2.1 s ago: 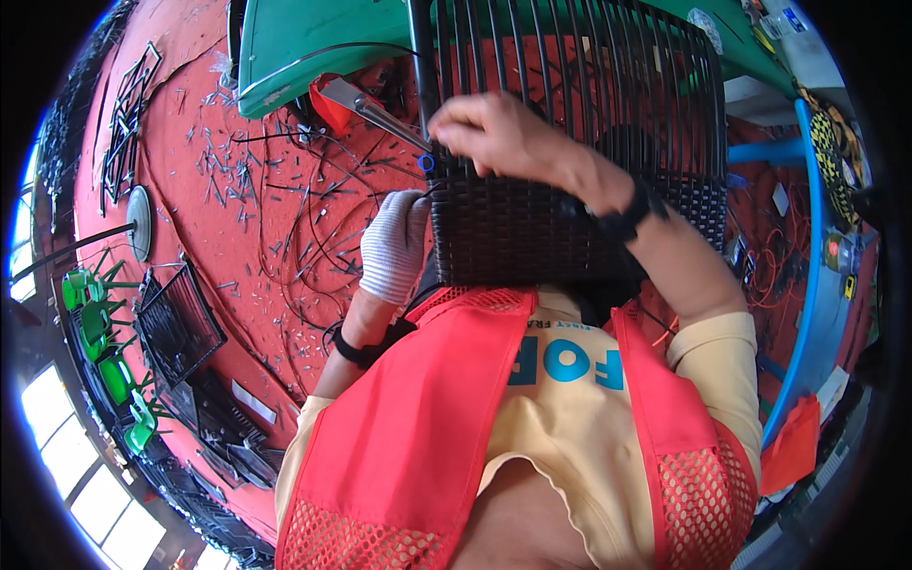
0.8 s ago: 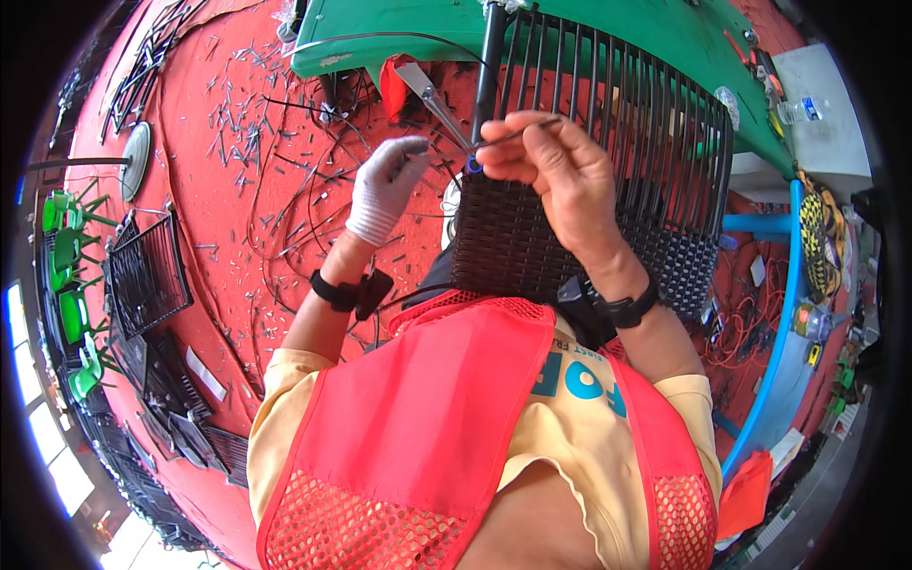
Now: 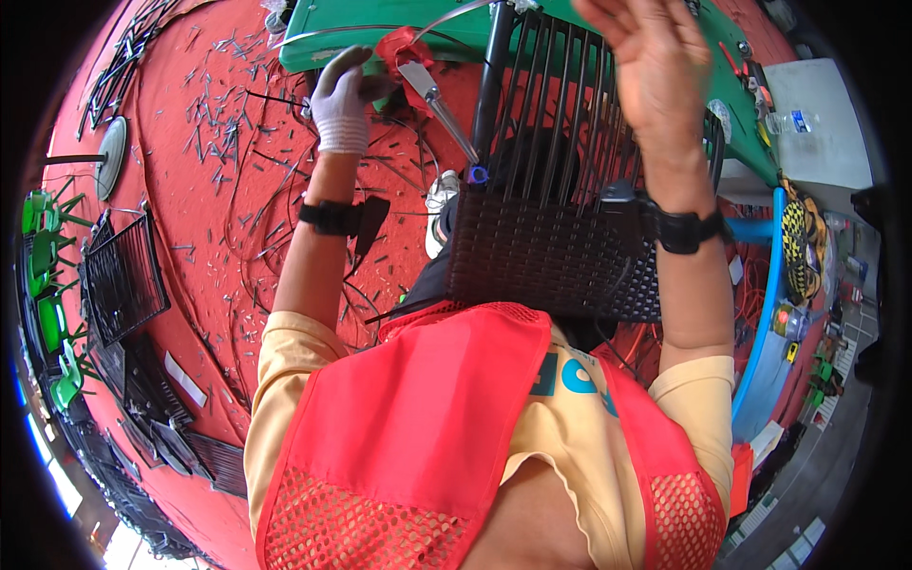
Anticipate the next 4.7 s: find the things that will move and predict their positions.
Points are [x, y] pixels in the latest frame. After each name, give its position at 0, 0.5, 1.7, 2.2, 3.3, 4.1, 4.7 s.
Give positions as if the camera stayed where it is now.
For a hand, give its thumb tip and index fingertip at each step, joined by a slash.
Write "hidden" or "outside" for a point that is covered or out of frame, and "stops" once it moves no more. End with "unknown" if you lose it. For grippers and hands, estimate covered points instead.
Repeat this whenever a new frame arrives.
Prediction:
metal tool with red cloth handle: [429, 93] [429, 93] [407, 121] [411, 121] [410, 117] [452, 114] [343, 57]
dark plastic wicker strand: [456, 14] [750, 190] [470, 152] [483, 179] [473, 168] [489, 177] [475, 130]
left hand: [359, 67]/[369, 50] [436, 161]/[439, 134] [419, 111]/[427, 123] [423, 112]/[432, 121] [424, 103]/[437, 113] [458, 151]/[452, 158] [350, 32]/[360, 43]
right hand: outside [789, 155]/[785, 145] [477, 159]/[481, 153] [486, 179]/[499, 183] [476, 170]/[482, 173] [492, 179]/[501, 178] [485, 137]/[495, 137]

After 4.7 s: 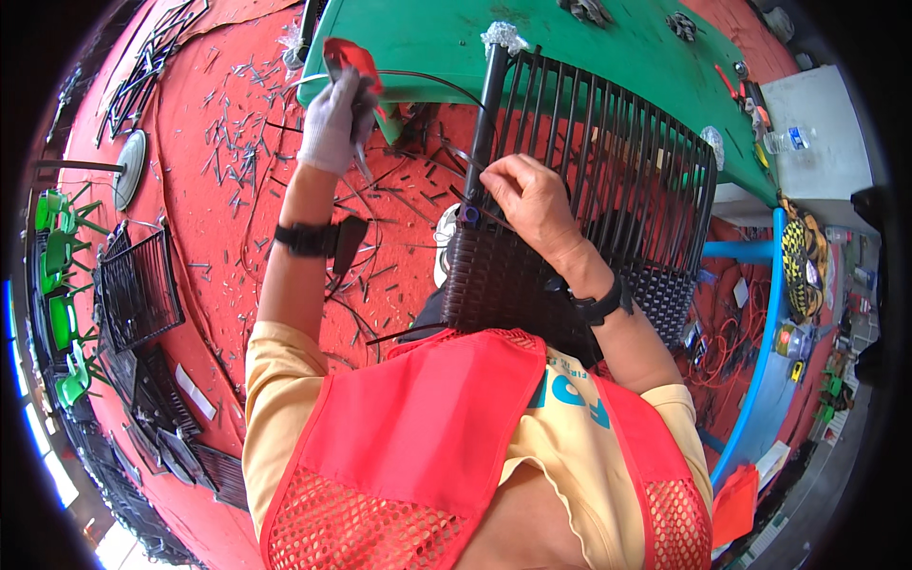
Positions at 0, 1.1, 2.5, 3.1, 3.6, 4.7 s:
metal tool with red cloth handle: [356, 100] hidden hidden [420, 8] stops
dark plastic wicker strand: [477, 171] [467, 151] [640, 230] [486, 133] [630, 219] [673, 242]
left hand: [362, 75]/[372, 85] [475, 227]/[450, 192] [487, 226]/[476, 212] [481, 221]/[466, 202] stops
right hand: [487, 178]/[496, 178] [475, 188]/[473, 178] unknown

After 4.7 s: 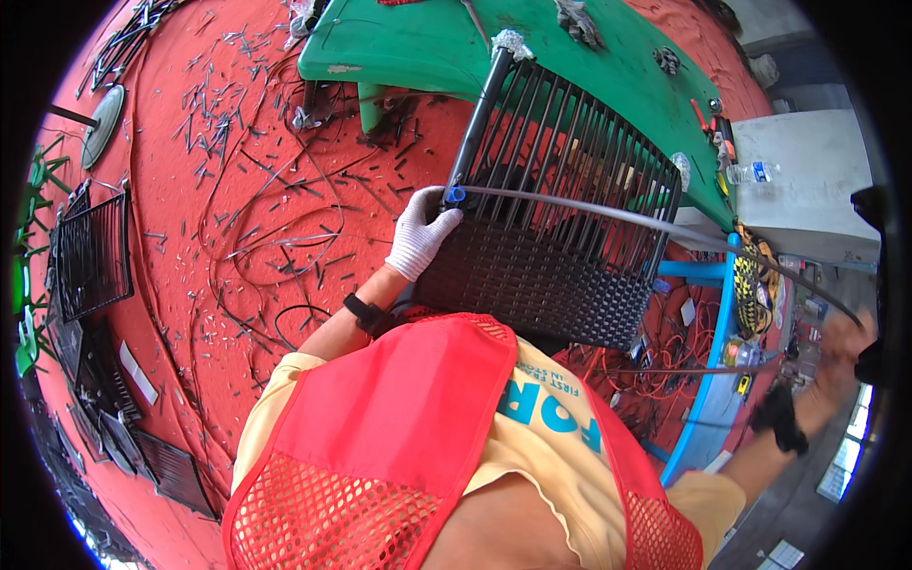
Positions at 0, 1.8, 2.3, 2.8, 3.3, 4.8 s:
black wicker chair frame: [556, 204] [554, 220] stops
dark plastic wicker strand: [656, 225] [627, 304] [558, 255] [458, 222] [484, 266] [451, 241]
left hand: [457, 213]/[446, 193] [449, 223]/[438, 197] [445, 226]/[437, 198] [450, 230]/[440, 205] stops
right hand: [838, 340]/[827, 343] [836, 469]/[839, 454] [685, 324]/[685, 315] [466, 221]/[484, 228] [512, 326]/[540, 322] [459, 239]/[466, 247]

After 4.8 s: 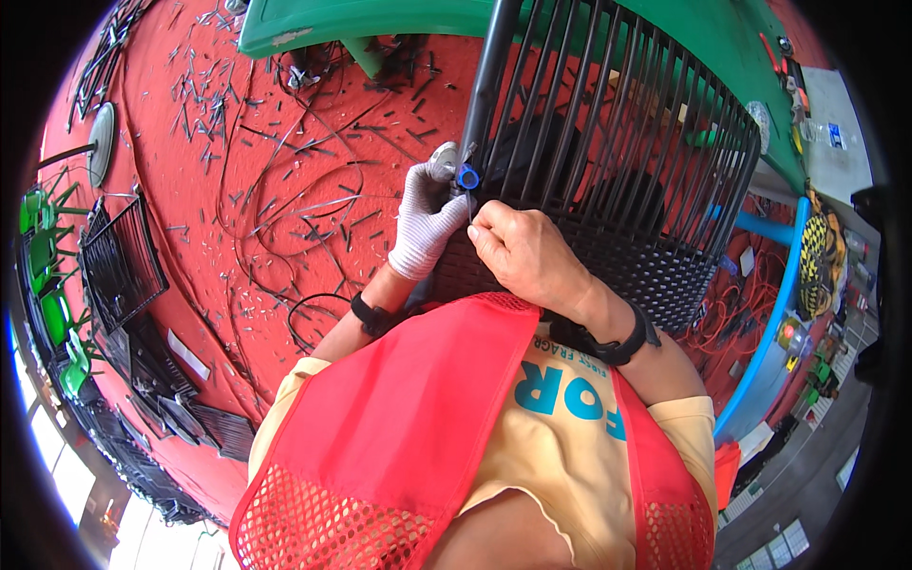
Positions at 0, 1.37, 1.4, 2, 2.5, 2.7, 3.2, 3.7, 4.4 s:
dark plastic wicker strand: [472, 214] [478, 202] [479, 201] [482, 177] [461, 163] [456, 159] [447, 140] [463, 86] [471, 115]
left hand: [468, 201]/[448, 174] [473, 209]/[444, 152] [472, 208]/[444, 150] [456, 189]/[433, 134] [449, 156]/[466, 142] [451, 154]/[459, 142] [456, 161]/[453, 148] [449, 121]/[436, 123] [457, 133]/[441, 117]
right hand: [474, 223]/[486, 229] [484, 220]/[504, 237] [485, 219]/[504, 236] [504, 186]/[521, 203] [493, 177]/[504, 187] [489, 169]/[504, 186] [482, 155]/[492, 155] [470, 156]/[460, 147] [495, 133]/[485, 110]

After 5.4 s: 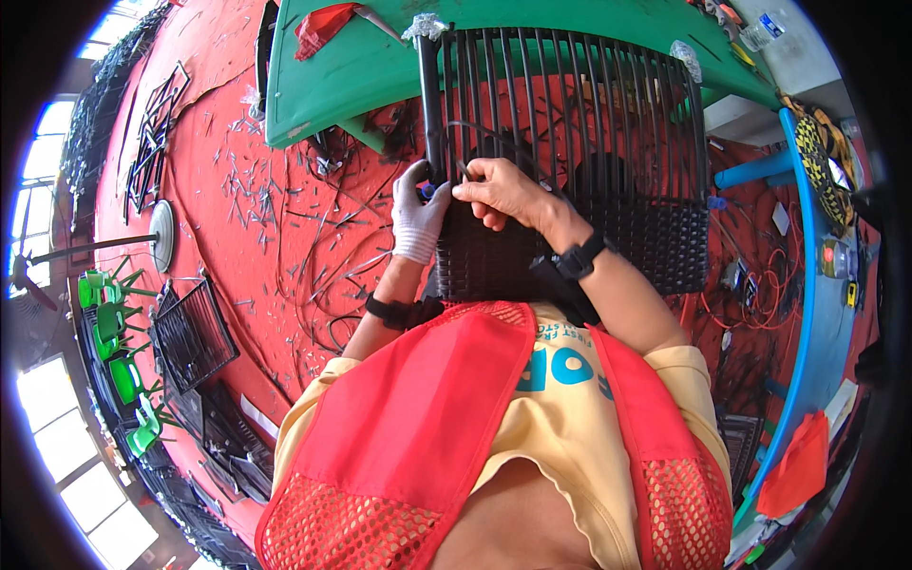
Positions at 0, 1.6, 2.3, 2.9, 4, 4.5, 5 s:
dark plastic wicker strand: [463, 142] [593, 155] [482, 166] [483, 165] [510, 152] [506, 128] [513, 152]
left hand: [443, 187]/[419, 164] [464, 189]/[459, 184] [470, 174]/[466, 169] [470, 178]/[470, 170] [466, 186]/[468, 168] [498, 165]/[501, 165] [510, 173]/[512, 166]

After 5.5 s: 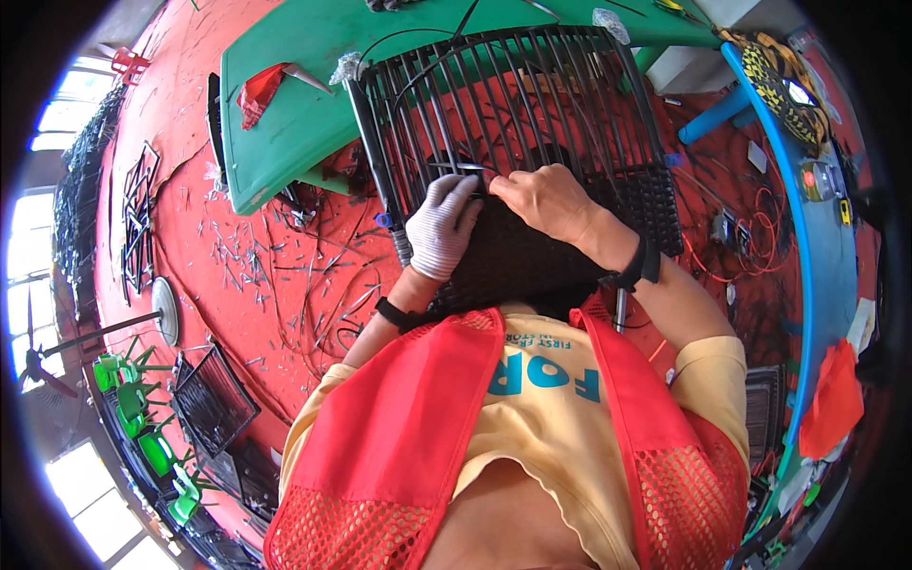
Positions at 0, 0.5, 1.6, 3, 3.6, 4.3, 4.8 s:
black wicker chair frame: [519, 167] [519, 167] [519, 167] [519, 167] [501, 193] [517, 188] [517, 188]
dark plastic wicker strand: [473, 167] [491, 161] [523, 138] [562, 151] [507, 165] [524, 170] [542, 177]
left hand: [477, 201]/[472, 187] [485, 174]/[482, 167] [505, 169]/[503, 163] [541, 186]/[543, 176] [497, 195]/[496, 193] [508, 179]/[507, 174] [522, 185]/[525, 176]
right hand: [505, 192]/[503, 190] [506, 160]/[492, 164] [546, 148]/[545, 149] [615, 153]/[613, 147] [630, 245]/[637, 232] [537, 175]/[524, 179] [550, 189]/[546, 192]

